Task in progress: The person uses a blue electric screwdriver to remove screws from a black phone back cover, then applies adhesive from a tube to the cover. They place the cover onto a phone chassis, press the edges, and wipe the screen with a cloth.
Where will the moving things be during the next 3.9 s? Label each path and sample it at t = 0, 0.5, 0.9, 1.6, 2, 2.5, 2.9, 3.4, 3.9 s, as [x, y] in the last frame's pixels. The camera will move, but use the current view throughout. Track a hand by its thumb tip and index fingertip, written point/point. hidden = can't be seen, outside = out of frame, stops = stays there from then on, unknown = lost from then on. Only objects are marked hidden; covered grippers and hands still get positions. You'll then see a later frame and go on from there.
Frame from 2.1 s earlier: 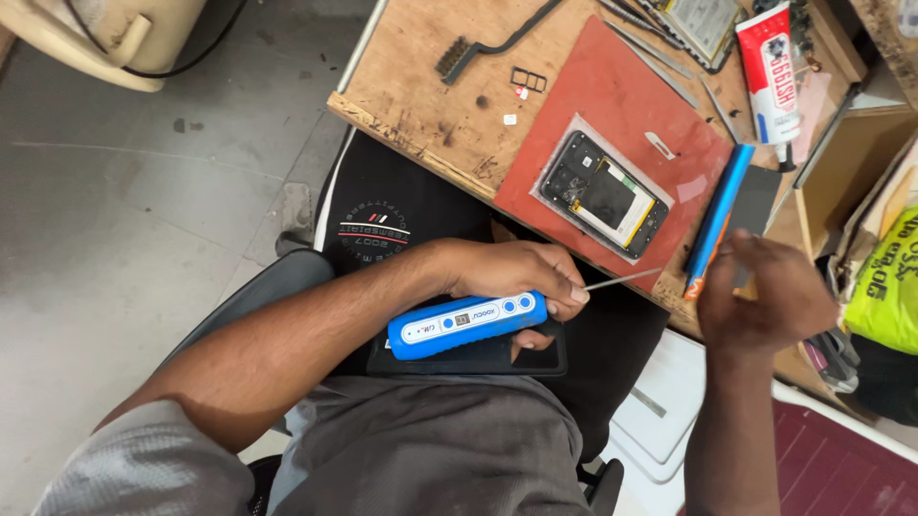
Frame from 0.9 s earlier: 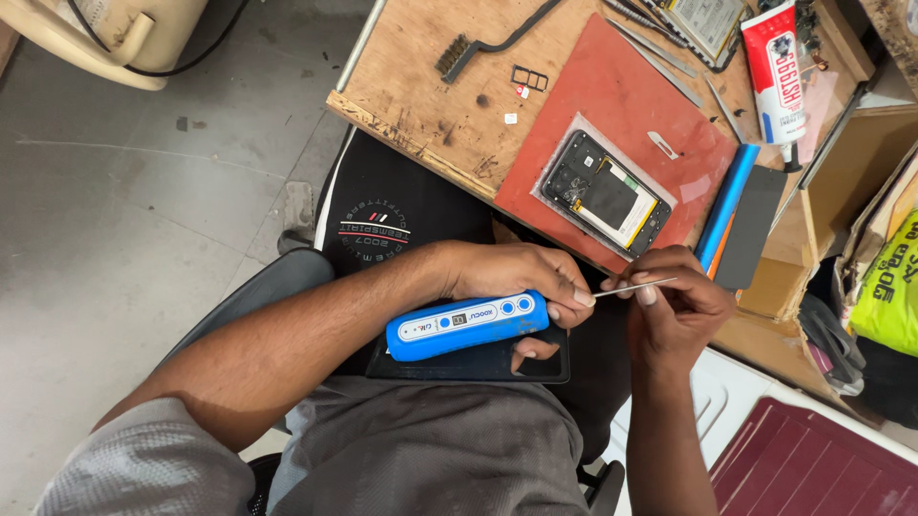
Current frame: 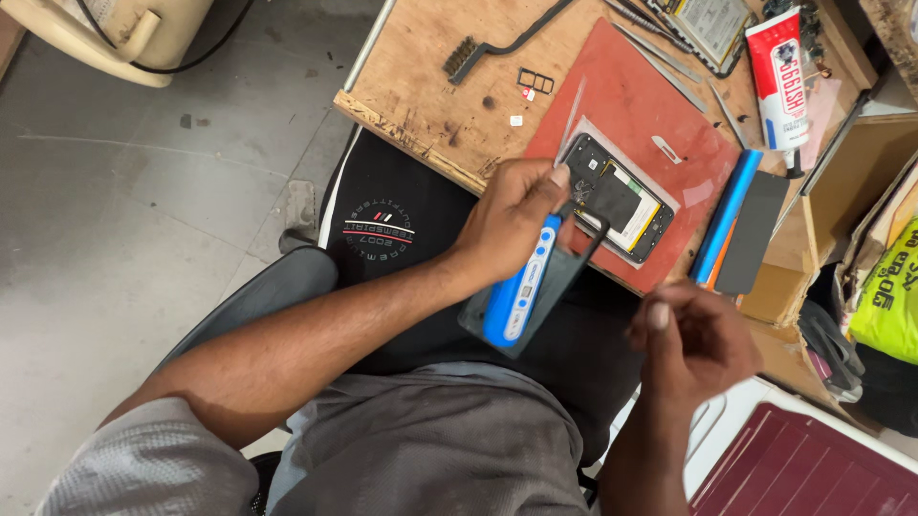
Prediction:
blue electric screwdriver: [524, 280] [552, 254] [642, 288] [602, 281] [592, 321] [549, 358] [544, 339] stops
black phone back cover: [545, 290] [525, 274] [551, 207] [545, 179] [518, 159] [515, 152] [517, 142] [510, 137] [508, 138]
left hand: [569, 170]/[552, 214] [534, 133]/[557, 179] [500, 111]/[545, 147] [524, 128]/[576, 81] [435, 75]/[582, 83] [435, 69]/[575, 66] [435, 67]/[577, 57] [424, 66]/[576, 63] [423, 66]/[577, 72]
right hand: [662, 301]/[669, 297] [552, 268]/[603, 203] [644, 320]/[645, 248] [569, 287]/[606, 248] [619, 333]/[588, 296] [559, 361]/[542, 317] [534, 341]/[548, 301] [529, 344]/[545, 307] [535, 349]/[549, 309]

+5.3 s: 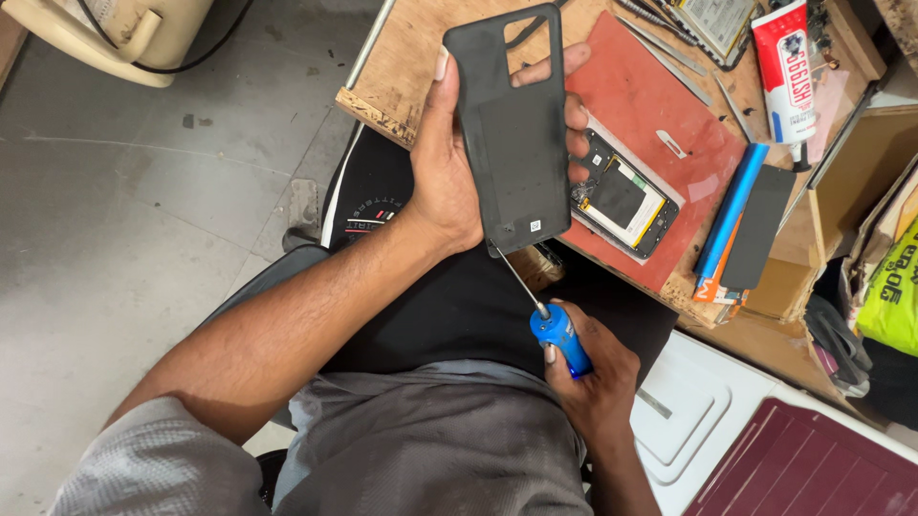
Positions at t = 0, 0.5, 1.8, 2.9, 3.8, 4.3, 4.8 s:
blue electric screwdriver: [559, 338] [541, 332] [592, 321] [569, 318] [561, 330] stops
left hand: [434, 56]/[578, 65] [433, 55]/[578, 62] [424, 53]/[564, 54] [492, 66]/[572, 51] [467, 61]/[564, 44] [460, 57]/[561, 41] [454, 55]/[558, 40]
right hand: [550, 343]/[560, 303] [534, 335]/[537, 301] [585, 318]/[597, 290] [556, 319]/[577, 282] [549, 333]/[566, 294] stops

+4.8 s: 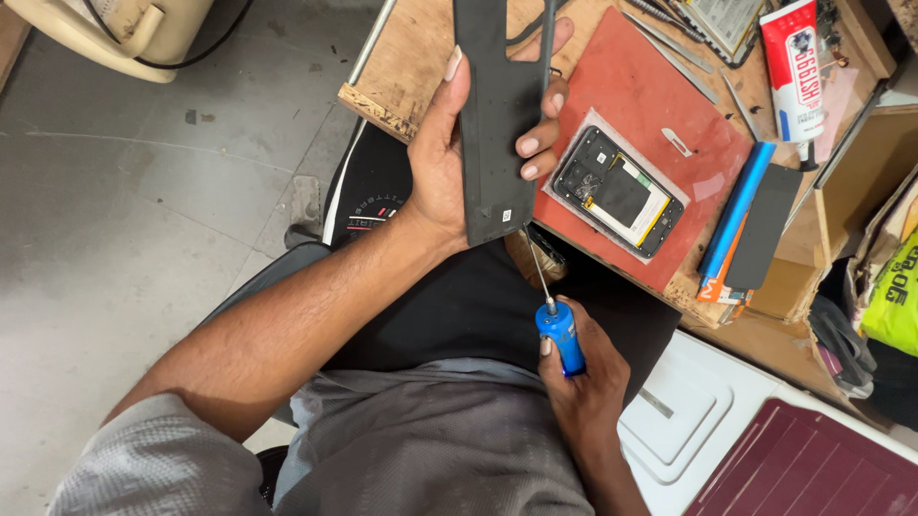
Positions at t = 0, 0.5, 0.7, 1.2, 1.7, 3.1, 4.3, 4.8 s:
left hand: [453, 55]/[559, 39] [456, 61]/[559, 40] [454, 59]/[558, 38] [457, 62]/[560, 42] [458, 63]/[561, 43] [462, 64]/[559, 43] [461, 68]/[565, 51] [468, 74]/[572, 59]
right hand: [549, 338]/[566, 299] [553, 338]/[570, 298] [549, 342]/[565, 300] [552, 335]/[567, 296] [549, 340]/[561, 301] [546, 349]/[563, 307] [538, 347]/[553, 306] [531, 348]/[545, 305]

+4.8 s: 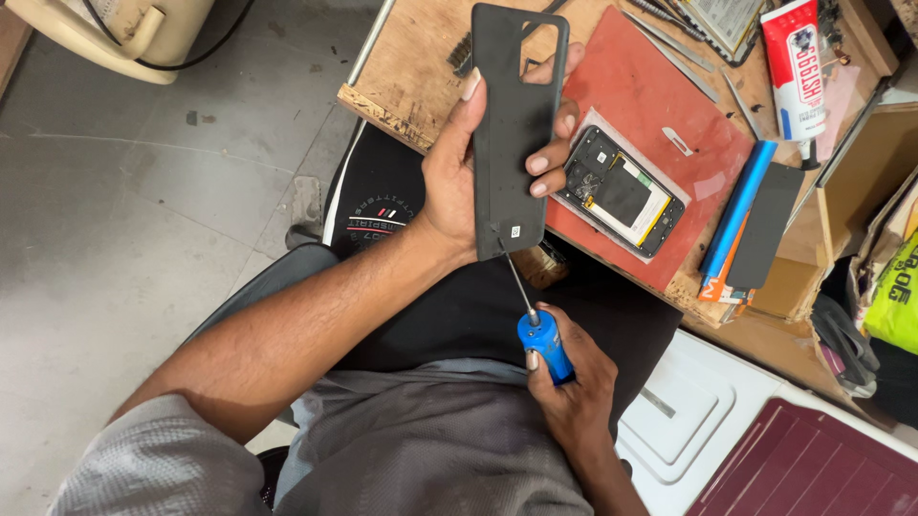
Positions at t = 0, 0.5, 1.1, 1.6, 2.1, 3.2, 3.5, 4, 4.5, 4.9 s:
blue electric screwdriver: [545, 344] [541, 344] [534, 347] [533, 349] [556, 336] [653, 287] [642, 284] [628, 289] [632, 289] [728, 285]
black phone back cover: [515, 132] [520, 137] [520, 139] [523, 141] [536, 144] [679, 170] [641, 175] [608, 186] [607, 190] [620, 206]
left hand: [471, 77]/[574, 62] [478, 83]/[577, 68] [478, 88]/[577, 70] [478, 91]/[573, 70] [498, 89]/[598, 86] [598, 237]/[540, 218] [600, 201]/[583, 204] [601, 179]/[598, 182] [597, 180]/[599, 179] [593, 206]/[585, 201]
right hand: [532, 349]/[547, 306] [528, 349]/[542, 306] [521, 355]/[535, 308] [519, 356]/[534, 309] [546, 340]/[559, 298] [603, 259]/[674, 250] [586, 258]/[653, 244] [572, 268]/[632, 252] [579, 270]/[638, 251] [680, 260]/[754, 250]

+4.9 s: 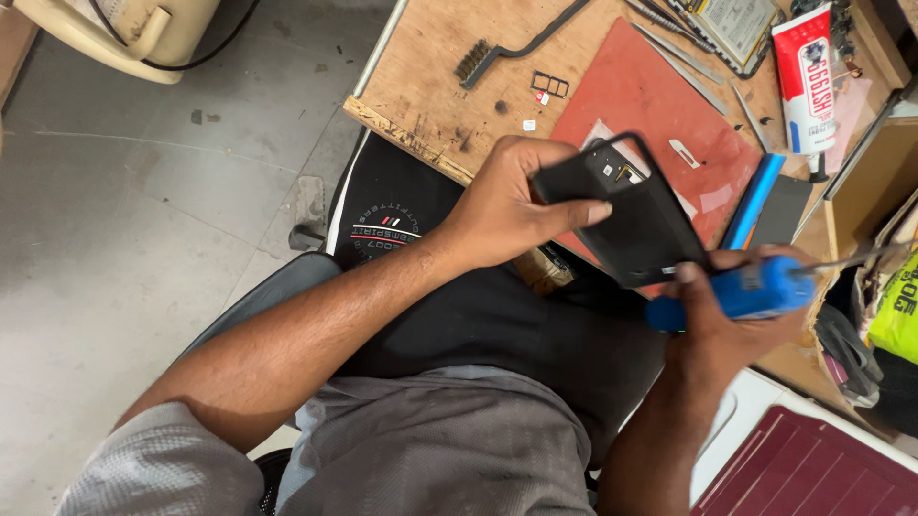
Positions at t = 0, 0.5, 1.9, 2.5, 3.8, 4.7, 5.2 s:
blue electric screwdriver: [734, 294] [776, 287] [553, 309] [561, 307] [554, 307] [556, 309] [567, 313]
black phone back cover: [627, 212] [612, 306] [532, 97] [556, 109] [560, 116] [564, 117] [572, 119]
left hand: [599, 212]/[591, 207] [617, 268]/[607, 312] [467, 97]/[596, 106] [488, 98]/[609, 135] [491, 96]/[612, 151] [498, 102]/[610, 148] [498, 106]/[624, 152]
right hand: [686, 267]/[763, 259] [703, 275]/[765, 261] [548, 304]/[557, 261] [553, 311]/[565, 262] [541, 309]/[561, 260] [545, 313]/[564, 262] [555, 314]/[576, 265]

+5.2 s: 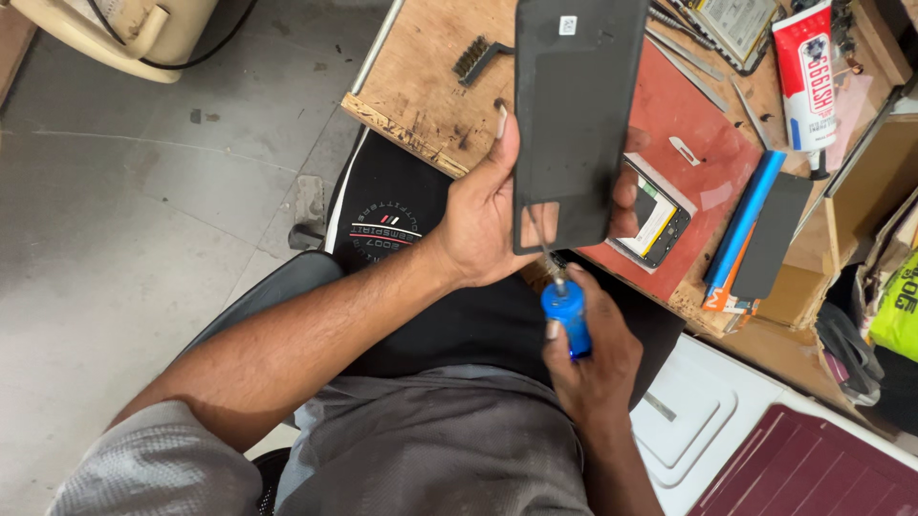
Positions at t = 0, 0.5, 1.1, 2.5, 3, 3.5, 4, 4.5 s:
blue electric screwdriver: [568, 315] [537, 329] [535, 322] [520, 327] [534, 323] [519, 355] [516, 353] [603, 333]
black phone back cover: [575, 122] [548, 121] [559, 127] [565, 131] [566, 131] [566, 123] [566, 122] [591, 157]
left hand: [501, 108]/[627, 155] [466, 103]/[617, 154] [478, 112]/[625, 154] [487, 120]/[624, 158] [495, 117]/[625, 155] [503, 148]/[616, 140] [502, 145]/[611, 147] [510, 138]/[620, 157]
right hand: [556, 316]/[578, 267] [526, 329]/[545, 280] [523, 323]/[537, 275] [509, 328]/[523, 280] [520, 321]/[539, 273] [512, 340]/[518, 289] [509, 336]/[517, 284] [628, 351]/[615, 277]

